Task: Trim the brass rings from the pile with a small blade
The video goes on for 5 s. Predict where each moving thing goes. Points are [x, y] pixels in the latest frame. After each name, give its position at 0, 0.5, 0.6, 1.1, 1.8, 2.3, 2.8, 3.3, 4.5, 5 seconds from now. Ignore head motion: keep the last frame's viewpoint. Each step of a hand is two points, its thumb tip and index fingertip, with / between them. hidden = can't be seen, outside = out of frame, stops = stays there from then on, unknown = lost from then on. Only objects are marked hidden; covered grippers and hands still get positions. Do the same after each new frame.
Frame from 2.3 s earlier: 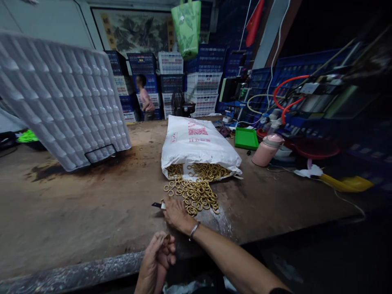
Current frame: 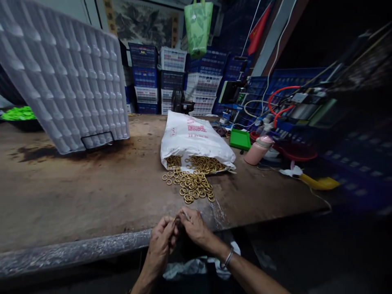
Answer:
small blade with white-wrapped handle: [185, 215] [177, 225] [178, 224] [193, 196] [188, 189] [187, 190] [199, 199] [197, 206] [187, 217] [179, 193]
handful of brass rings: hidden hidden hidden [173, 241] [177, 231] hidden hidden hidden hidden [175, 234]
brass ring: hidden hidden hidden hidden [183, 192] [183, 190] [190, 206] [190, 211] [184, 214] hidden
left hand: [174, 220]/[175, 227] [175, 220]/[172, 226] [176, 221]/[173, 230] [176, 222]/[180, 228] [180, 210]/[179, 218] [184, 207]/[182, 208] [191, 206]/[189, 208] [193, 211]/[191, 218] [185, 213]/[182, 219] [177, 213]/[180, 219]
right hand: [181, 215]/[181, 222] [187, 231]/[177, 226] [187, 229]/[178, 224] [193, 199]/[191, 197] [192, 194]/[189, 191] [193, 194]/[188, 192] [193, 202]/[193, 209] [191, 206]/[193, 211] [196, 224]/[187, 218] [187, 197]/[183, 192]

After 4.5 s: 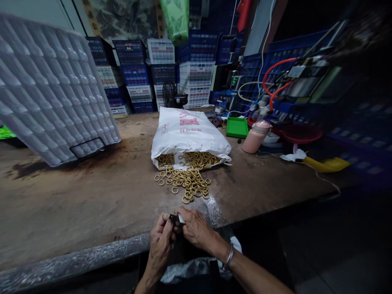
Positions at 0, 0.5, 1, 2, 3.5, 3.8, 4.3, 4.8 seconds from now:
small blade with white-wrapped handle: [178, 219] [171, 194] [169, 195] [176, 203] [177, 217] [176, 218] [179, 215] [184, 199]
handful of brass rings: hidden [162, 240] [157, 233] hidden hidden hidden hidden [162, 236]
brass ring: [175, 190] hidden hidden [167, 215] [171, 216] [171, 216] [172, 223] hidden
left hand: [172, 217]/[172, 222] [163, 218]/[169, 223] [160, 217]/[160, 220] [167, 214]/[169, 225] [171, 215]/[171, 222] [171, 216]/[171, 224] [174, 224]/[174, 234] [164, 218]/[167, 217]
right hand: [188, 225]/[178, 220] [179, 198]/[175, 193] [177, 194]/[173, 193] [168, 209]/[170, 216] [187, 225]/[177, 219] [187, 224]/[177, 218] [189, 221]/[183, 217] [193, 203]/[188, 197]

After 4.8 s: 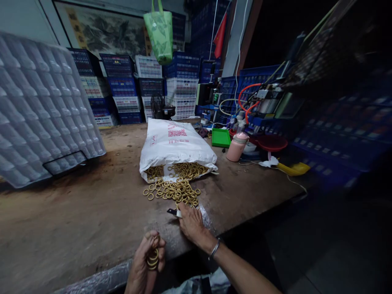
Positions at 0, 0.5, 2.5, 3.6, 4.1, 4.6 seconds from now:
small blade with white-wrapped handle: [175, 212] [185, 201] hidden hidden [181, 214] [174, 223]
handful of brass rings: [153, 258] [156, 238] hidden hidden hidden hidden
brass ring: [176, 209] [176, 205] hidden hidden [174, 216] [168, 220]
left hand: [155, 236]/[158, 235] [159, 220]/[160, 221] unknown
right hand: [184, 216]/[179, 210] [178, 203]/[177, 208] unknown

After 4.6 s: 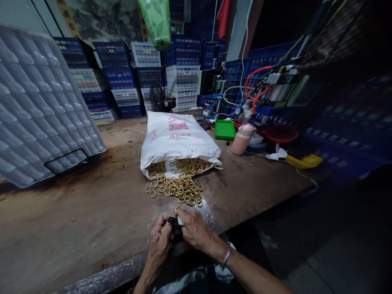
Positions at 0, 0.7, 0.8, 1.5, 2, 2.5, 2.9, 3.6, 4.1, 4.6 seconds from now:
small blade with white-wrapped handle: [177, 221] [176, 220] [177, 219] [183, 207] [182, 208] [180, 213] [179, 215] [176, 214] [175, 225] [172, 229]
handful of brass rings: hidden hidden hidden [167, 241] [164, 241] [163, 244] [163, 247] [164, 245] [161, 244] [160, 246]
brass ring: [171, 219] [171, 217] [171, 218] [172, 217] [169, 220] [169, 227] [169, 225] [167, 229] stops
left hand: [171, 220]/[172, 223] [172, 219]/[172, 223] [172, 218]/[172, 224] [171, 221]/[172, 226] [166, 222]/[171, 224] [165, 225]/[165, 233] [166, 225]/[166, 230] [167, 229]/[169, 230] [165, 229]/[166, 230] [165, 230]/[165, 234]
right hand: [187, 227]/[177, 222] [186, 225]/[177, 219] [186, 226]/[178, 219] [175, 209]/[176, 222] [173, 218]/[173, 223] [171, 224]/[172, 223] [173, 221]/[170, 220] [168, 219]/[167, 225] [177, 230]/[171, 229] [176, 229]/[172, 227]

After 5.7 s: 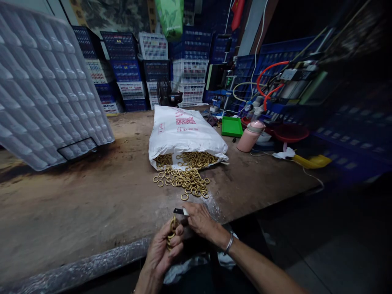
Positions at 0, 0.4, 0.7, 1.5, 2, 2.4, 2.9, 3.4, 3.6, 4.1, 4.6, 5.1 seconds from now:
small blade with white-wrapped handle: [182, 212] [181, 214] [177, 221] [174, 224] [188, 196] [184, 194] [183, 198] [190, 204] [190, 209] [189, 205] [181, 219] [181, 218]
handful of brass rings: [171, 238] [168, 234] [168, 237] [167, 240] [169, 243] [168, 238] hidden hidden hidden hidden hidden [170, 229]
brass ring: [184, 196] [184, 196] [184, 196] [184, 196] [184, 196] [182, 200] [180, 205] [182, 221] [183, 222] [180, 219] [176, 219] [176, 216]
left hand: [175, 220]/[174, 224] [172, 218]/[172, 222] [173, 220]/[173, 224] [172, 223]/[171, 227] [172, 225]/[173, 226] [168, 223]/[171, 219] [173, 214]/[173, 217] [184, 224]/[184, 223] [185, 224]/[184, 225] [181, 221]/[179, 227] [179, 217]/[177, 222] [178, 218]/[177, 224]
right hand: [191, 217]/[183, 216] [190, 219]/[181, 216] [181, 222]/[177, 220] [179, 221]/[176, 219] [192, 201]/[188, 197] [187, 198]/[185, 194] [186, 204]/[183, 202] [183, 215]/[184, 221] [182, 215]/[184, 221] [182, 210]/[181, 218] [191, 224]/[181, 221] [189, 224]/[181, 224]

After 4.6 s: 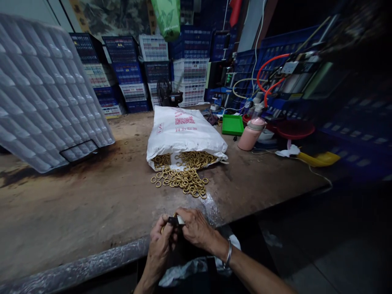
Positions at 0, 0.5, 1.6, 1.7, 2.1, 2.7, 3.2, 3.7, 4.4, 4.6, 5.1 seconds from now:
small blade with white-wrapped handle: [177, 220] [177, 219] [149, 179] [150, 179] [150, 181] [146, 201] [158, 201] [167, 208] [177, 201] [177, 205] [174, 214]
handful of brass rings: hidden [165, 231] [138, 240] [138, 238] [137, 242] [143, 245] [144, 237] [144, 230] [156, 224] stops
brass ring: hidden hidden hidden hidden hidden hidden [151, 212] [156, 216] [168, 212] stops
left hand: [173, 218]/[172, 224] [172, 219]/[173, 226] [137, 222]/[145, 221] [136, 221]/[143, 223] [138, 223]/[139, 227] [145, 229]/[146, 223] [140, 220]/[145, 218] [154, 216]/[156, 221] [167, 213]/[168, 218] stops
right hand: [187, 225]/[177, 223] [185, 226]/[177, 226] [154, 180]/[153, 178] [154, 181]/[153, 177] [155, 181]/[155, 179] [156, 194]/[151, 195] [152, 207]/[149, 209] [159, 212]/[160, 215] [169, 205]/[169, 212] [168, 209]/[170, 214] [179, 218]/[174, 219]

